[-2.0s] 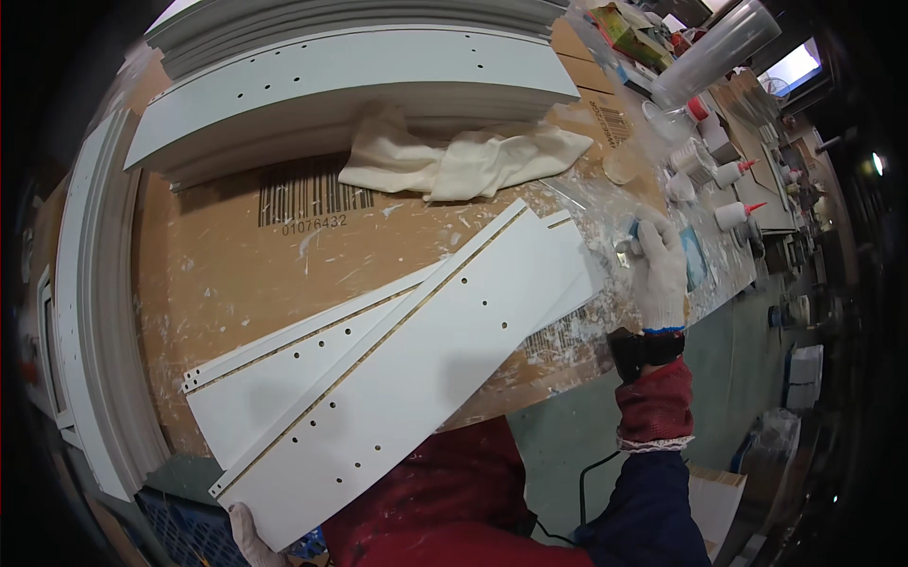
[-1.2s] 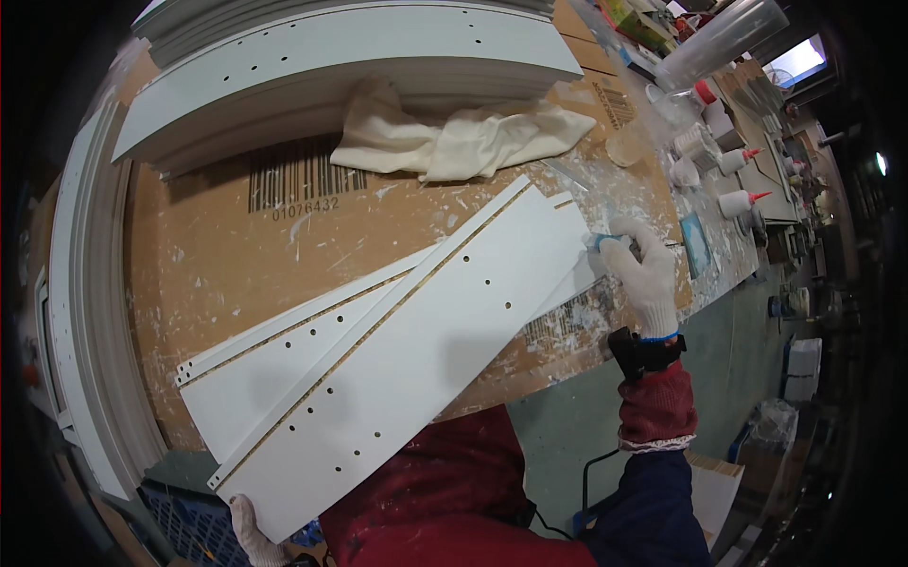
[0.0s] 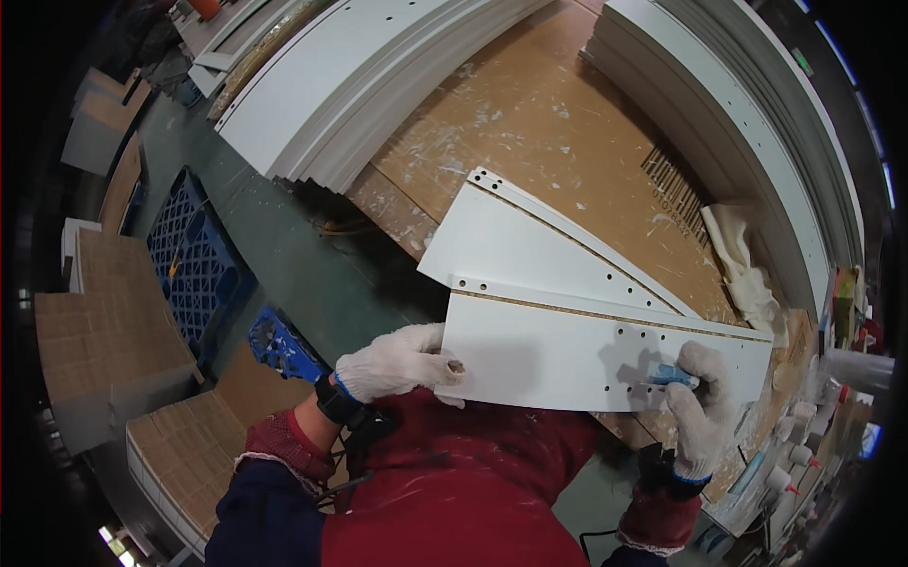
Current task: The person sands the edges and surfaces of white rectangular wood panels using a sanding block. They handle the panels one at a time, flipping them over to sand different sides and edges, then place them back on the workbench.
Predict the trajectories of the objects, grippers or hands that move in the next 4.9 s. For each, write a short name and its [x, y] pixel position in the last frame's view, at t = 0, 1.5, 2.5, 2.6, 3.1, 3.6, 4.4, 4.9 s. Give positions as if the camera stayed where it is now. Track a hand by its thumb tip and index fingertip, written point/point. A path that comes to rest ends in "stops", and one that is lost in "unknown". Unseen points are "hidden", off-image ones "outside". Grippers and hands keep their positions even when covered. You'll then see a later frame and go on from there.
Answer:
white grooved wood panel: [624, 357] [620, 340] [605, 343] [612, 344] [608, 351] [604, 358] [618, 364] [628, 350]
small blue sanding block: [670, 376] [719, 443] [718, 446] [718, 446] hidden hidden hidden hidden
thin metal scraper blade: hidden hidden hidden hidden [748, 311] [641, 281] [580, 270] [744, 411]
left hand: [461, 366]/[478, 348] [426, 308]/[430, 304] [410, 323]/[413, 319] [422, 336]/[425, 327] [455, 367]/[456, 357] [482, 372]/[494, 352] [487, 373]/[500, 353] [473, 373]/[493, 347]
right hand: [675, 395]/[690, 357] [739, 448]/[746, 445] [752, 412]/[755, 416] [771, 402]/[773, 403] [745, 326]/[749, 321] [643, 306]/[645, 300] [565, 313]/[564, 302] [729, 428]/[727, 424]

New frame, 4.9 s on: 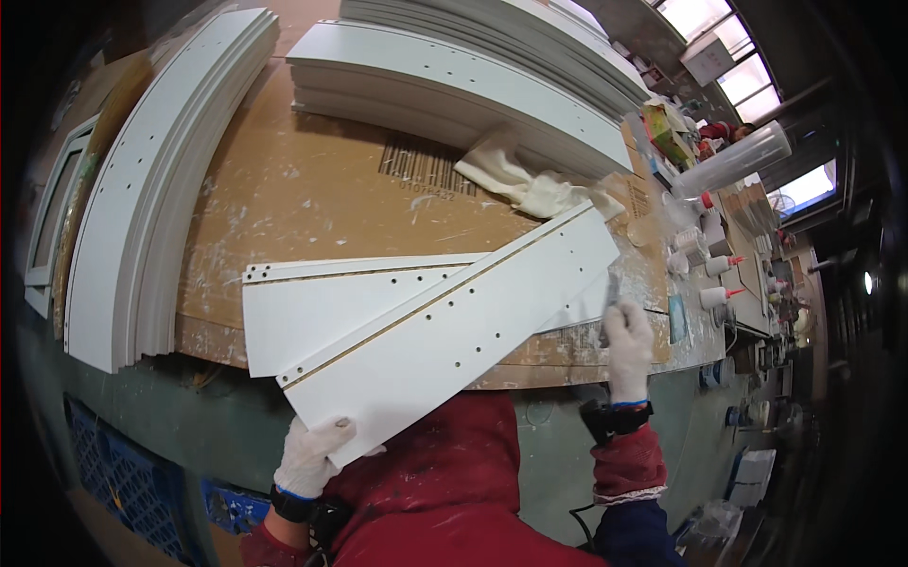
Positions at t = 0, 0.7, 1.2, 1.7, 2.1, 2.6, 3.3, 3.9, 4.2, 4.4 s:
white grooved wood panel: [460, 323] [461, 317] [474, 328] [434, 338] [428, 346] [427, 360] [427, 356] [457, 332] [447, 355] [448, 346]
small blue sanding block: hidden [628, 322] [596, 266] [320, 296] [323, 308] [292, 329] [330, 310] [395, 271] [317, 329] [356, 308]
thin metal scraper blade: [613, 288] [635, 288] stops
left hand: [349, 428]/[354, 397] [336, 427]/[332, 406] [354, 433]/[350, 418] [363, 422]/[370, 404] [361, 422]/[371, 402] [360, 422]/[370, 401] [365, 428]/[369, 407] [359, 429]/[360, 412] stops
right hand: [611, 309]/[607, 308] [625, 327]/[637, 318] [609, 274]/[603, 247] [316, 326]/[323, 305] [317, 336]/[333, 318] [285, 347]/[306, 334] [317, 333]/[338, 323] [376, 296]/[392, 284] [316, 342]/[329, 329] [340, 331]/[351, 318]

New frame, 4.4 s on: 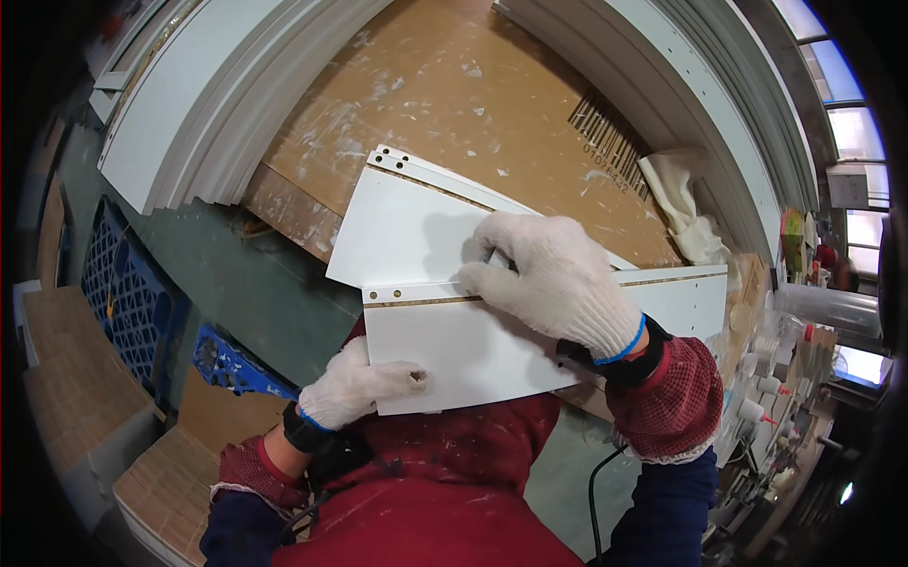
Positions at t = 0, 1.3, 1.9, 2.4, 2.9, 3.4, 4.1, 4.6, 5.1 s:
white grooved wood panel: [556, 340] [563, 324] [583, 313] [574, 304] [567, 299] [554, 280] [529, 261] [511, 258] [512, 264]
small blue sanding block: [499, 259] [680, 257] [700, 358] [693, 347] [687, 346] [553, 425] [693, 353] [627, 376] [715, 326]
left hand: [420, 382]/[423, 360] [393, 374]/[395, 335] [399, 357]/[403, 341] [386, 355]/[388, 338] [376, 351]/[379, 338] [347, 321]/[353, 317] [303, 308]/[318, 302] [287, 301]/[306, 302] [313, 319]/[327, 310]
right hand: [467, 275]/[484, 264] [662, 258]/[668, 261] [713, 361]/[709, 356] [699, 354]/[700, 345] [692, 351]/[693, 343] [555, 441]/[546, 411] [710, 363]/[692, 347] [658, 371]/[632, 348] [725, 335]/[720, 332]

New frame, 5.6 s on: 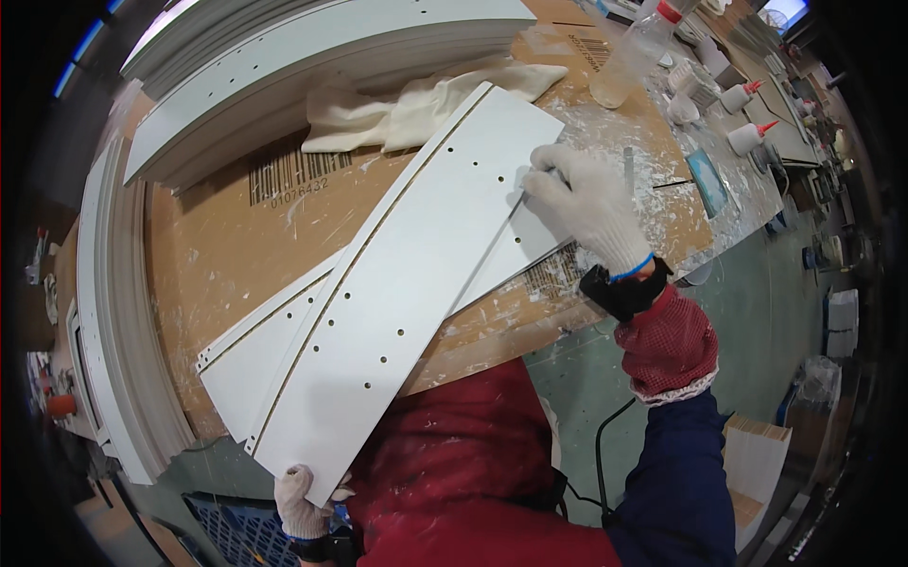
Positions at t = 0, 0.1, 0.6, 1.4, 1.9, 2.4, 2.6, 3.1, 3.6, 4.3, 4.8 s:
white grooved wood panel: [390, 293] [392, 293] [397, 294] [406, 296] [411, 288] [408, 289] [408, 290] [409, 294] [396, 312] [344, 364] [70, 354]
small blue sanding block: [550, 174] [527, 206] [376, 408] [453, 317] [381, 446] [382, 461] [383, 463] [379, 453] [398, 452] [429, 449] [277, 474]
left hand: [296, 467]/[319, 452] [300, 462]/[320, 446] [312, 456]/[334, 436] [325, 442]/[349, 421] [317, 436]/[334, 410] [293, 439]/[325, 401] [300, 441]/[332, 405] [338, 441]/[346, 426] [300, 469]/[331, 458] [278, 529]/[280, 499] [160, 517]/[155, 489]
right hand: [534, 179]/[543, 176] [515, 212]/[524, 208] [385, 433]/[388, 414] [457, 323]/[465, 307] [384, 464]/[388, 447] [390, 476]/[370, 454] [392, 476]/[380, 453] [382, 471]/[380, 451] [416, 443]/[425, 427] [395, 427]/[378, 396] [245, 461]/[238, 438]

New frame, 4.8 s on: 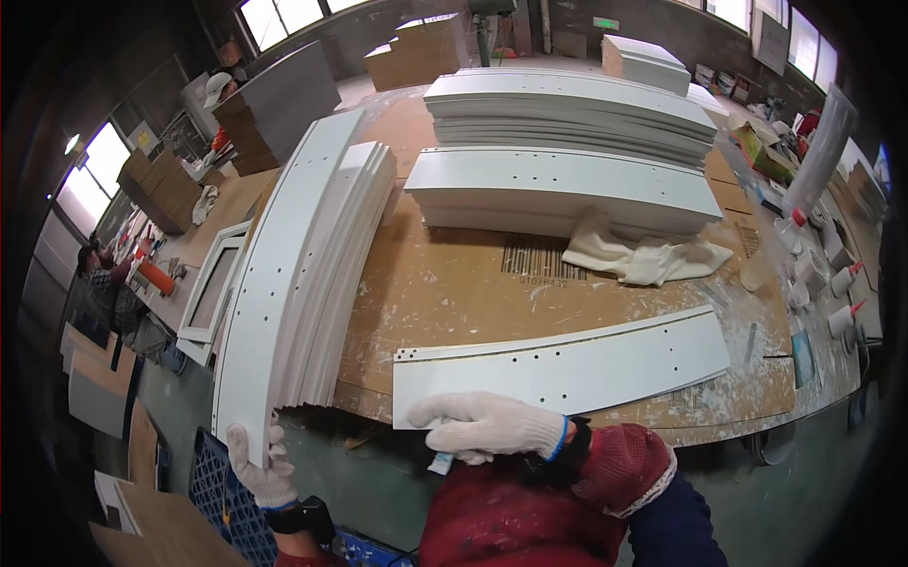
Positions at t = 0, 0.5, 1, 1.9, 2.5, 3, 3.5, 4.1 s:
white grooved wood panel: [272, 262] [288, 267] [273, 291] stops
white grooved wood panel: [567, 373] [567, 373] [567, 373] [562, 390] [565, 387] [575, 381] [592, 370] [607, 364]
small blue sanding block: [443, 461] [564, 450] [557, 422] [355, 414] [377, 435] [402, 441] [438, 443] [468, 453]
thin metal scraper blade: [751, 344] [751, 344] [751, 344] [751, 348] [742, 337] [701, 321] [711, 299] [518, 344]
left hand: [232, 432]/[249, 412] [223, 389]/[242, 384] [487, 465]/[495, 448] [366, 406]/[372, 398] [393, 430]/[389, 409] [421, 433]/[414, 415] [453, 433]/[444, 406] [471, 443]/[463, 411]
right hand: [434, 436]/[416, 422] [573, 433]/[553, 426] [556, 435]/[558, 401] [742, 348]/[750, 353] [742, 349]/[751, 358] [711, 326]/[721, 331] [718, 312]/[724, 306] [521, 362]/[522, 357]

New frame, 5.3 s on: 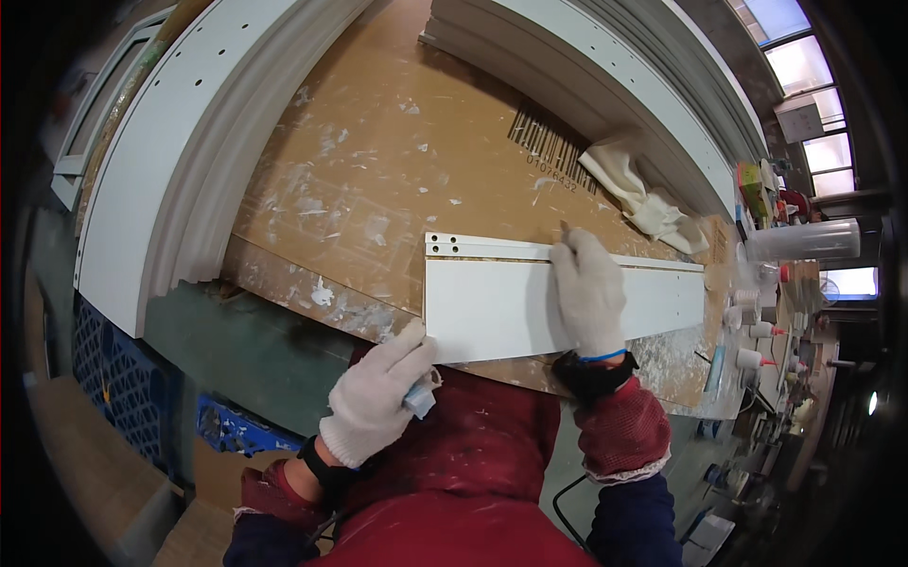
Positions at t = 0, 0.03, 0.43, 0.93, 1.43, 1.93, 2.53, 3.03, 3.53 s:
white grooved wood panel: [582, 305] [612, 304] [585, 299] [591, 299] [588, 300] [591, 301] [596, 303] [604, 301] [646, 300]
small blue sanding block: [420, 400] [422, 400] [426, 404] [431, 404] [428, 404] [376, 395] [242, 362] [378, 349] [394, 342]
thin metal scraper blade: [565, 231] [547, 231] [446, 229] [465, 222] [608, 267] [678, 294] hidden hidden hidden
left hand: [422, 382]/[431, 348] [423, 382]/[432, 347] [425, 385]/[438, 347] [425, 384]/[438, 347] [423, 386]/[436, 351] [414, 388]/[421, 355] [288, 330]/[288, 308] [407, 346]/[393, 302] [436, 343]/[413, 289]
right hand: [566, 248]/[572, 244] [546, 248]/[553, 243] [436, 256]/[444, 243] [451, 243]/[461, 245] [419, 269]/[426, 258] [670, 301]/[675, 299] [367, 382]/[375, 377] [702, 325]/[704, 321] [688, 302]/[688, 299]

